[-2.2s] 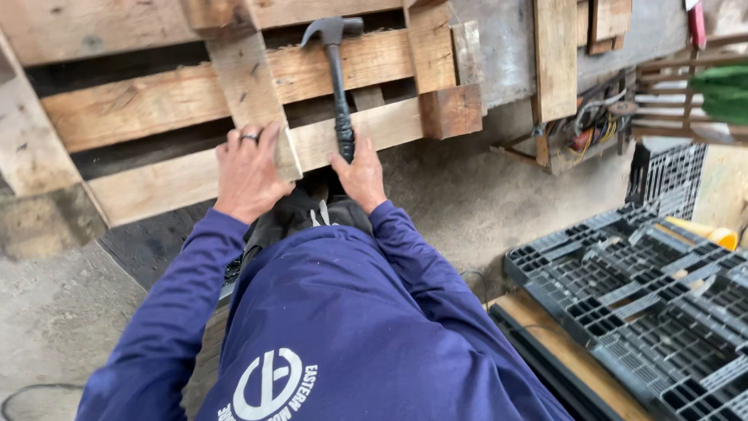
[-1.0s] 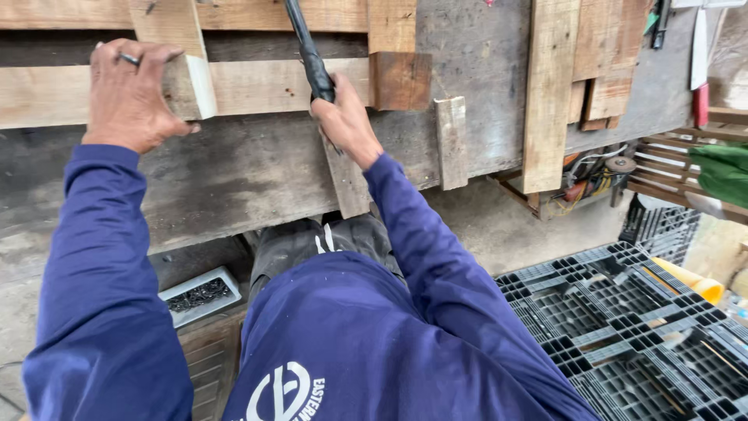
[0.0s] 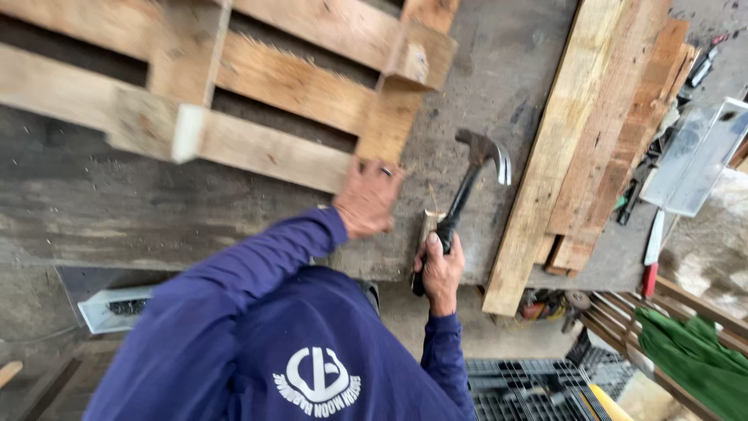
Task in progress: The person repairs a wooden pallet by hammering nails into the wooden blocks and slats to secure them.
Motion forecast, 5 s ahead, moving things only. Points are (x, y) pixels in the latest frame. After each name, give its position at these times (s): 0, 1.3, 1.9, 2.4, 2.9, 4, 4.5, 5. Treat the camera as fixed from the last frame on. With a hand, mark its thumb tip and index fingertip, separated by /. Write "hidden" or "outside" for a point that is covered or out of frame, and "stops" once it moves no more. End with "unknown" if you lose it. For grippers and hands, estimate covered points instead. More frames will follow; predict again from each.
claw hammer with black handle: (464, 193) (223, 256) (229, 202) (234, 194) (243, 193) (195, 207) (218, 208) (272, 204)
wooden pallet: (222, 64) (175, 136) (197, 138) (191, 134) (169, 137) (178, 130) (121, 134) (91, 158)
left hand: (389, 227)/(393, 173) (87, 178)/(82, 169) (78, 171)/(77, 165) (82, 165)/(83, 161) (80, 166)/(77, 160) (81, 161)/(62, 149) (93, 147)/(37, 123) (181, 165)/(132, 110)
right hand: (431, 235)/(431, 237) (247, 277)/(249, 254) (238, 239)/(256, 229) (244, 232)/(258, 236) (220, 244)/(222, 255) (208, 238)/(225, 237) (217, 250)/(229, 260) (262, 239)/(264, 252)

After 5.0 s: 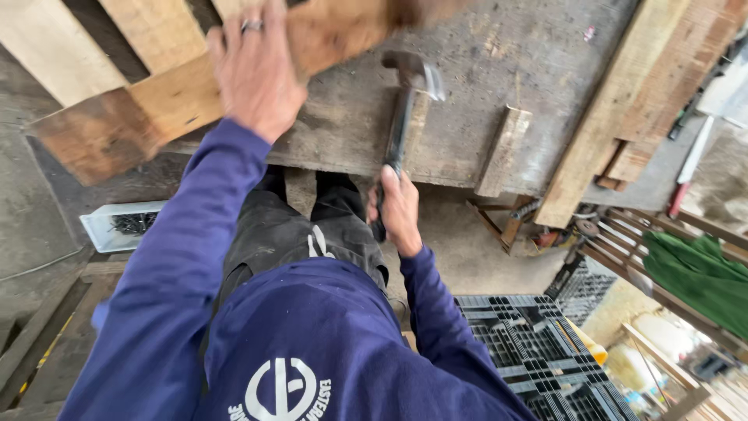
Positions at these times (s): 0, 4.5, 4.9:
claw hammer with black handle: (399, 129) (336, 126) (352, 125)
wooden pallet: (199, 58) (181, 70) (155, 69)
left hand: (292, 77)/outside (229, 33)/(214, 13) (232, 45)/(225, 17)
right hand: (389, 166)/(382, 180) (329, 177)/(327, 186) (349, 168)/(328, 181)

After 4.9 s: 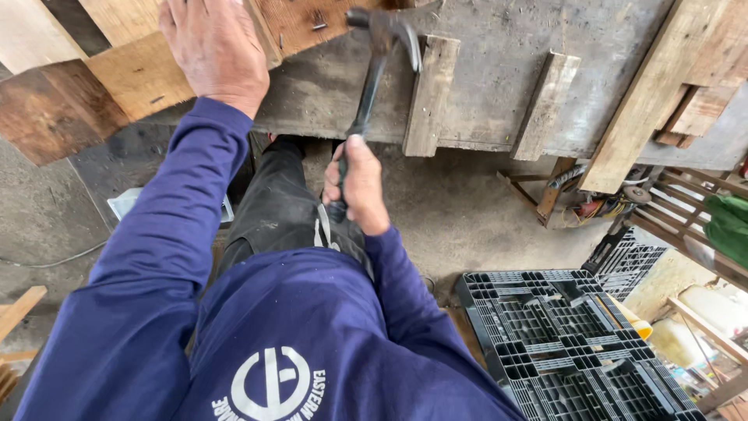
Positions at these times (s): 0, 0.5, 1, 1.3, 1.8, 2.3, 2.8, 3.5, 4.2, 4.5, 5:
claw hammer with black handle: (368, 99) (388, 84) (406, 85) (358, 87) (510, 44) outside (518, 23) stops
wooden pallet: (164, 53) (194, 39) (205, 31) (193, 12) outside outside stops
reddish-brown wooden plank: (715, 82) (715, 82) (715, 82) (715, 82) (715, 82) (715, 82) (731, 73) (734, 21) outside outside (656, 11)
orange-brown wooden plank: hidden hidden hidden hidden hidden hidden outside (746, 53) (653, 15) (634, 10) (560, 14)
orange-brown wooden plank: hidden hidden hidden hidden hidden hidden hidden (712, 145) (712, 145) outside (738, 1)
left hand: (235, 16)/outside outside outside (270, 0)/outside (222, 31)/(200, 3) (544, 88)/(547, 64) (723, 90)/(713, 64) outside/(718, 36) outside/(717, 66) outside/(728, 49) (697, 111)/(637, 58)
right hand: (366, 144)/(345, 159) (378, 136)/(378, 145) (376, 133)/(375, 141) (353, 138)/(356, 143) (483, 102)/(501, 94) (562, 81)/(575, 63) (708, 81)/(733, 79) (729, 101)/outside (719, 91)/outside (725, 97)/outside (694, 89)/(677, 49)

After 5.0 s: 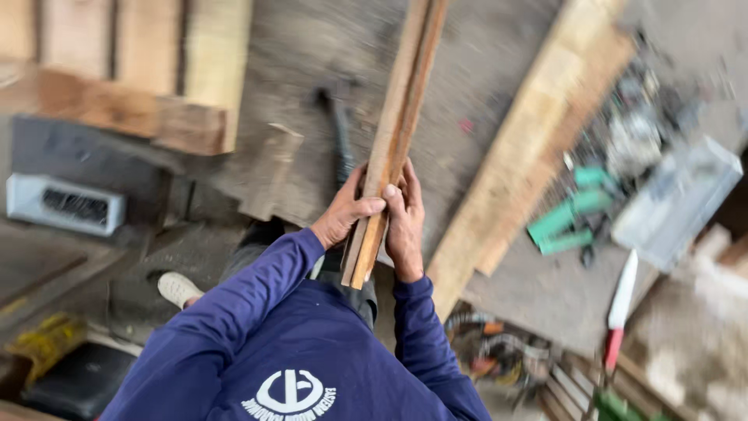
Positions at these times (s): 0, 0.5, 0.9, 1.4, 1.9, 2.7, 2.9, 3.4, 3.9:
reddish-brown wooden plank: (388, 129) (233, 42) (153, 18) (57, 61) outside outside outside outside outside
orange-brown wooden plank: (401, 129) (352, 51) (350, 8) (365, 8) stops
orange-brown wooden plank: (409, 129) (227, 40) hidden hidden hidden hidden hidden hidden hidden
left hand: (380, 203)/(377, 160) (230, 115)/(235, 81) (123, 66)/(183, 61) (47, 37)/(54, 43) outside outside outside outside outside
right hand: (391, 188)/(404, 159) (260, 107)/(288, 88) (148, 148)/(169, 113) (148, 154)/(170, 143) (181, 39)/(197, 40) outside outside outside outside

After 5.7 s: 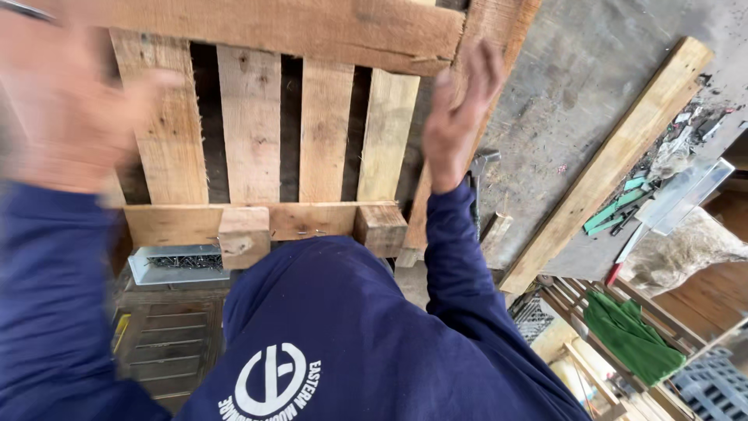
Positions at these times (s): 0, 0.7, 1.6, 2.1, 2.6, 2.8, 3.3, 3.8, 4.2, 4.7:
right hand: (448, 78)/(465, 48) (382, 234)/(373, 230) (162, 353)/(159, 350) (166, 323)/(165, 312) (174, 315)/(177, 308) (165, 319)/(155, 310) (172, 299)/(173, 294) (187, 298)/(191, 295) (177, 294)/(181, 292) (159, 311)/(156, 301)

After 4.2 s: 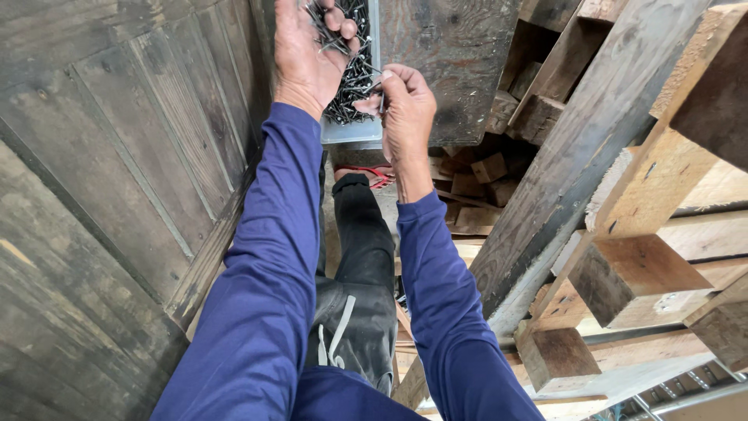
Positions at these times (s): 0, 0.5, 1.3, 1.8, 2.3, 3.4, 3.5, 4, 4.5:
handful of dark nails: (328, 32) (318, 31) (306, 43) (323, 41) (318, 27) (337, 5) outside (372, 5) (475, 148)
left hand: outside/(322, 10) outside outside/(289, 8) outside/(312, 5) outside outside outside outside (452, 86)/(480, 116)
right hand: (386, 70)/(382, 67) (335, 51)/(340, 20) (364, 50)/(361, 37) (337, 57)/(337, 62) (332, 27)/(335, 21) outside outside (397, 35)/(401, 20) (486, 183)/(487, 172)

